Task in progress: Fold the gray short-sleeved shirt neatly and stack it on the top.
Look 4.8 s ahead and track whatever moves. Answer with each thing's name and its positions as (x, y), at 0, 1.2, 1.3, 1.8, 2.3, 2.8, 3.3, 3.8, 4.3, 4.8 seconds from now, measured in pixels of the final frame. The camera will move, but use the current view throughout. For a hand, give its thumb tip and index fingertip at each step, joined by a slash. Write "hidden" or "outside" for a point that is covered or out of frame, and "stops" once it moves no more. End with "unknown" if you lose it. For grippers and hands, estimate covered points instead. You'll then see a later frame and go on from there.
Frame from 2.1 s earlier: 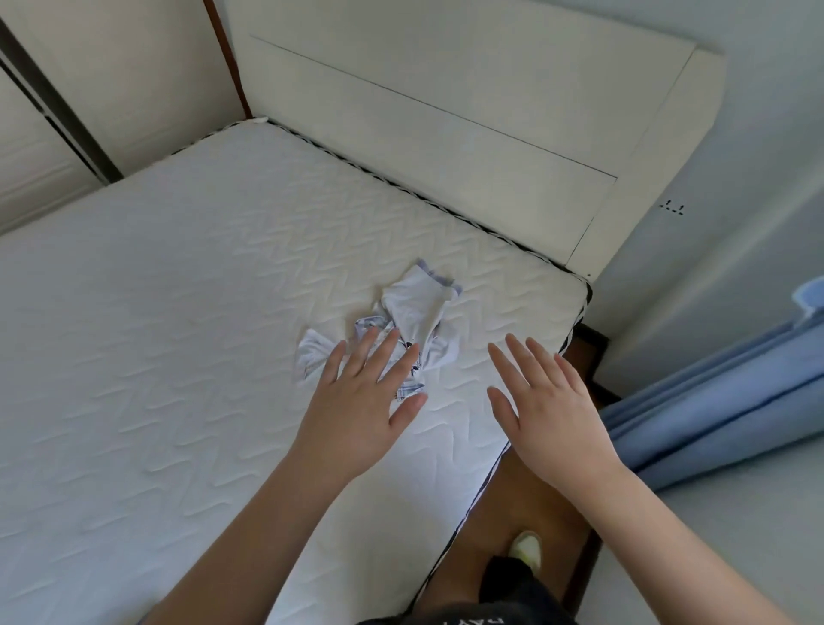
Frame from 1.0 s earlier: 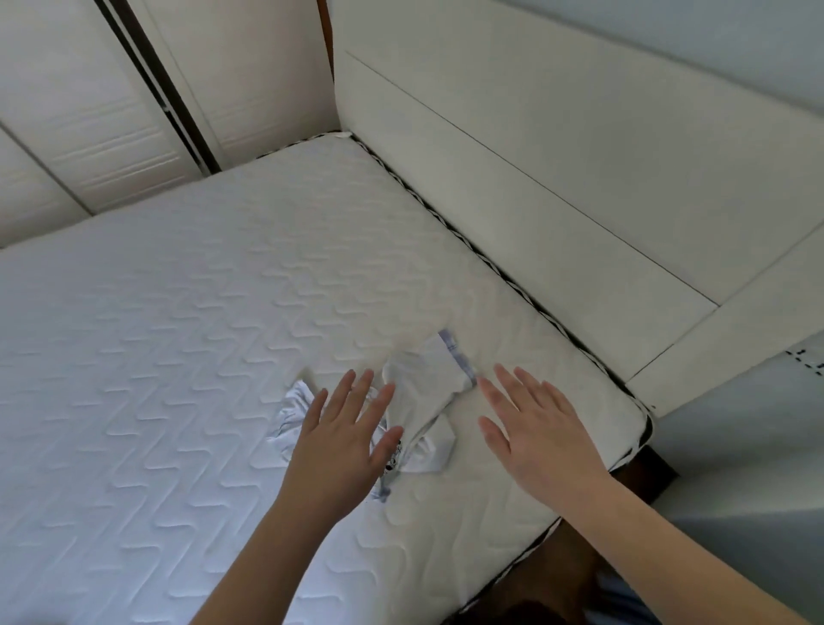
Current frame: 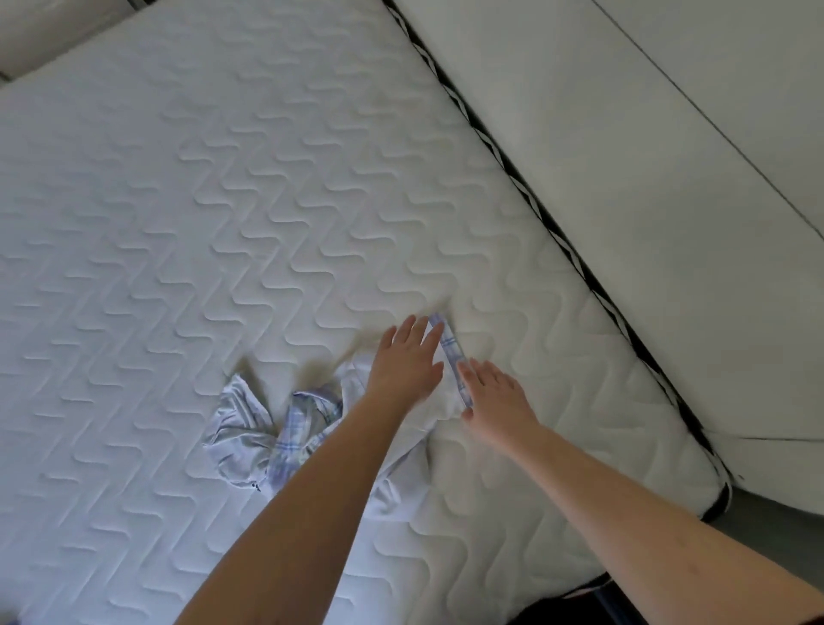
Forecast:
gray short-sleeved shirt with plaid collar: (324, 425) (339, 474) (330, 493) (284, 520) (199, 597) outside (223, 580) outside outside outside
left hand: (438, 358)/(436, 315) (315, 477)/(328, 464) (299, 494)/(311, 484) (190, 543)/(207, 529) outside outside/(76, 610) outside outside outside outside
right hand: (465, 403)/(461, 354) (416, 464)/(426, 453) (408, 481)/(417, 467) (356, 504)/(362, 527) (172, 557)/(172, 579) outside outside outside outside outside

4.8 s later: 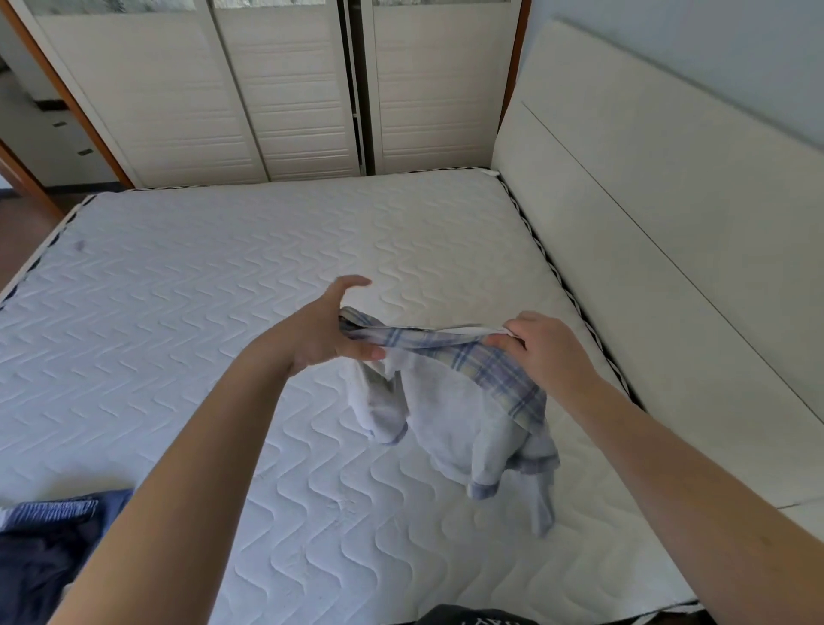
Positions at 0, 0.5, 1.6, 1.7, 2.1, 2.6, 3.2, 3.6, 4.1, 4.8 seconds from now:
gray short-sleeved shirt with plaid collar: (451, 406) (431, 405) (411, 414) (411, 414) (446, 420) (440, 436) (447, 434) (478, 430) (509, 426) (525, 424)
left hand: (386, 357)/(374, 289) (384, 323)/(361, 337) (381, 357)/(383, 350) (373, 355)/(370, 351) (384, 367)/(350, 365) (370, 413)/(345, 402) (362, 380)/(360, 377) (375, 380)/(371, 355) (383, 396)/(376, 396) (399, 448)/(407, 439)
right hand: (486, 336)/(517, 353) (506, 332)/(508, 344) (491, 362)/(482, 374) (496, 345)/(491, 366) (503, 323)/(496, 350) (525, 379)/(528, 378) (568, 376)/(558, 367) (585, 366)/(579, 351) (581, 347)/(575, 336) (584, 343)/(573, 329)

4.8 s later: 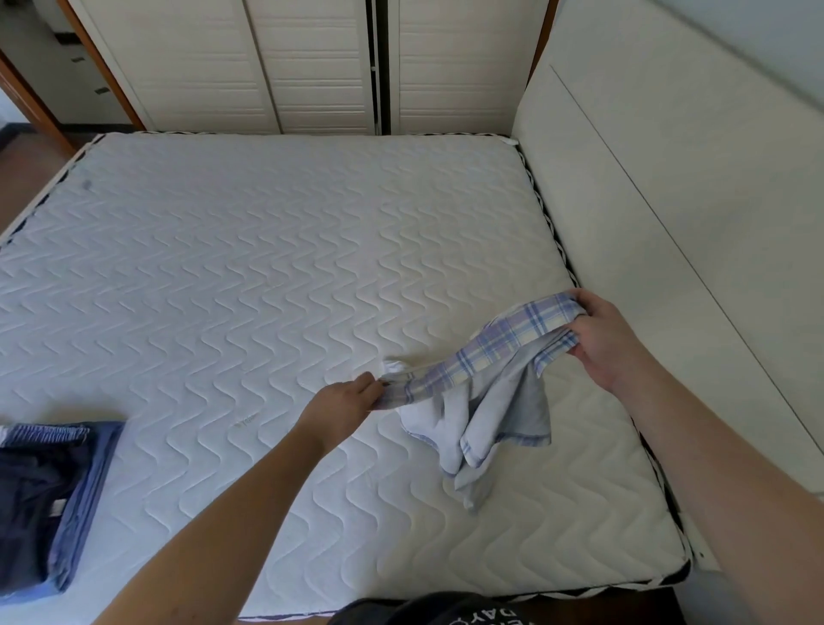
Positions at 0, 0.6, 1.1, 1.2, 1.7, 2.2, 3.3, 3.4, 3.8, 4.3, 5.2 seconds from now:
gray short-sleeved shirt with plaid collar: (487, 393) (459, 378) (443, 387) (443, 388) (430, 383) (428, 379) (450, 387) (454, 391) (442, 391) (461, 394) (380, 415)
left hand: (364, 406)/(373, 398) (374, 394)/(377, 365) (357, 377)/(364, 368) (359, 374)/(363, 376) (334, 330)/(343, 322) (340, 354)/(348, 331) (415, 407)/(425, 377) (421, 403)/(427, 382) (370, 353)/(376, 361) (335, 256)/(364, 267) (311, 324)/(332, 296)
right hand: (555, 317)/(546, 302) (522, 298)/(513, 287) (512, 322)/(502, 307) (516, 330)/(503, 313) (538, 342)/(523, 324) (541, 340)/(524, 321) (515, 344)/(501, 320) (515, 345)/(502, 320) (541, 343)/(536, 332) (563, 319)/(556, 293) (448, 326)/(428, 316)

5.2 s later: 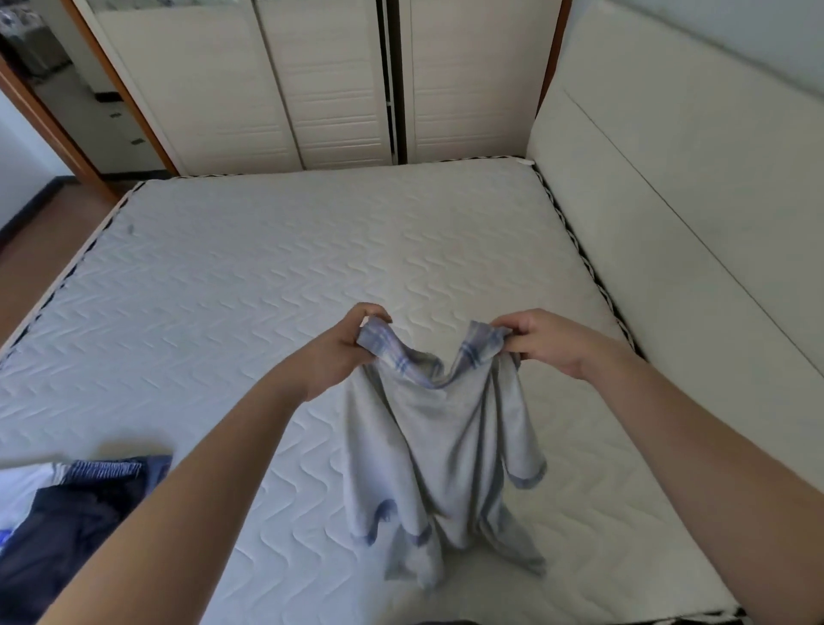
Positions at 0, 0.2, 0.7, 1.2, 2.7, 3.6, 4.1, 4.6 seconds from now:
gray short-sleeved shirt with plaid collar: (444, 445) (415, 436) (425, 409) (432, 419) (431, 422) (431, 422) (438, 421) (441, 428)
left hand: (369, 356)/(388, 328) (362, 361)/(379, 348) (367, 333)/(381, 326) (402, 372)/(405, 361) (401, 545)/(385, 514) (381, 496)/(380, 487) (397, 469)/(374, 474) (321, 484)/(325, 463)
right hand: (499, 352)/(479, 343) (473, 349)/(456, 343) (459, 329)/(454, 323) (456, 358)/(449, 352) (458, 521)/(460, 502) (493, 502)/(489, 491) (515, 496)/(517, 479) (585, 472)/(583, 466)

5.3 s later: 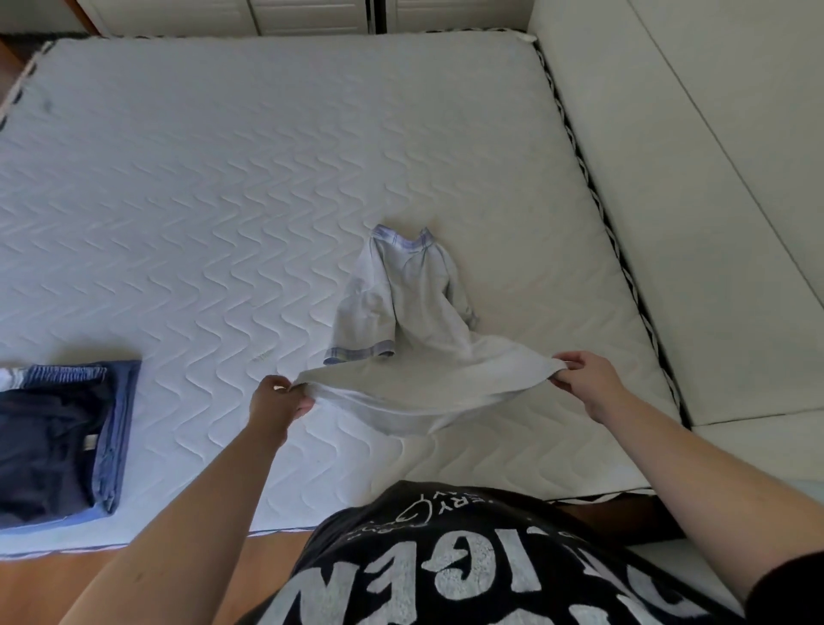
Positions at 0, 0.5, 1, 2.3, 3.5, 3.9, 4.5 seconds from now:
gray short-sleeved shirt with plaid collar: (422, 341) (412, 336) (404, 315) (371, 73) (395, 245) (391, 294) (382, 341)
left hand: (304, 389)/(294, 387) (266, 399)/(272, 395) (239, 341)/(255, 327) outside (253, 306)/(256, 294) (263, 402)/(268, 388) (248, 479)/(253, 486)
right hand: (551, 376)/(553, 363) (567, 352)/(556, 349) (577, 355)/(560, 347) outside (530, 313)/(526, 305) (529, 375)/(526, 366) (519, 468)/(524, 464)

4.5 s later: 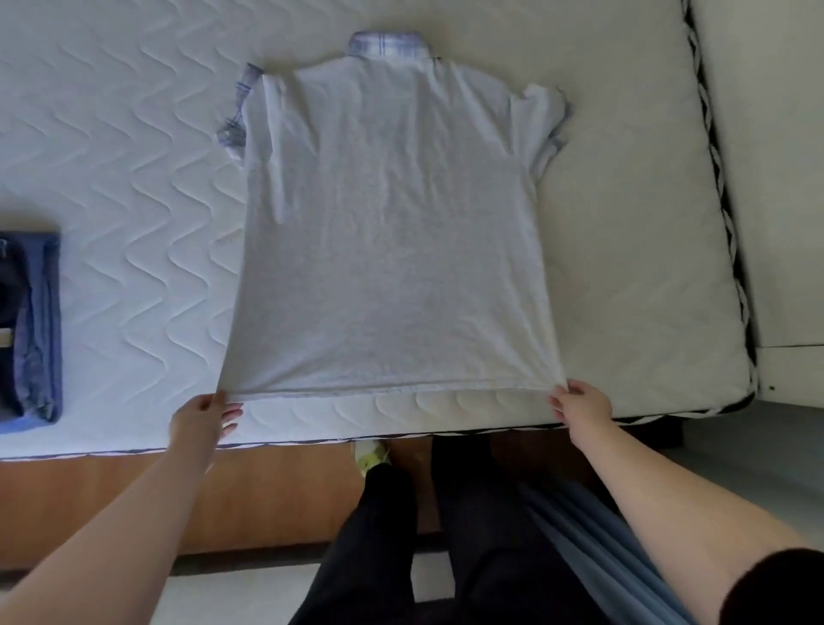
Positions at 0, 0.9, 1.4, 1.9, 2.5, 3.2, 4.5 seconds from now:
gray short-sleeved shirt with plaid collar: (393, 225) (401, 254) (401, 254) (401, 254) (389, 229) (401, 228) (389, 224)
left hand: (221, 392)/(229, 399) (231, 426)/(230, 425) (276, 311)/(279, 304) (232, 176)/(226, 163) (209, 167)/(203, 167) (245, 140)/(247, 127) (206, 176)/(184, 183)
right hand: (556, 390)/(560, 384) (554, 403)/(568, 394) (480, 305)/(481, 291) (363, 206)/(364, 186) (277, 157)/(281, 130) (281, 156)/(285, 125) (250, 226)/(243, 197)

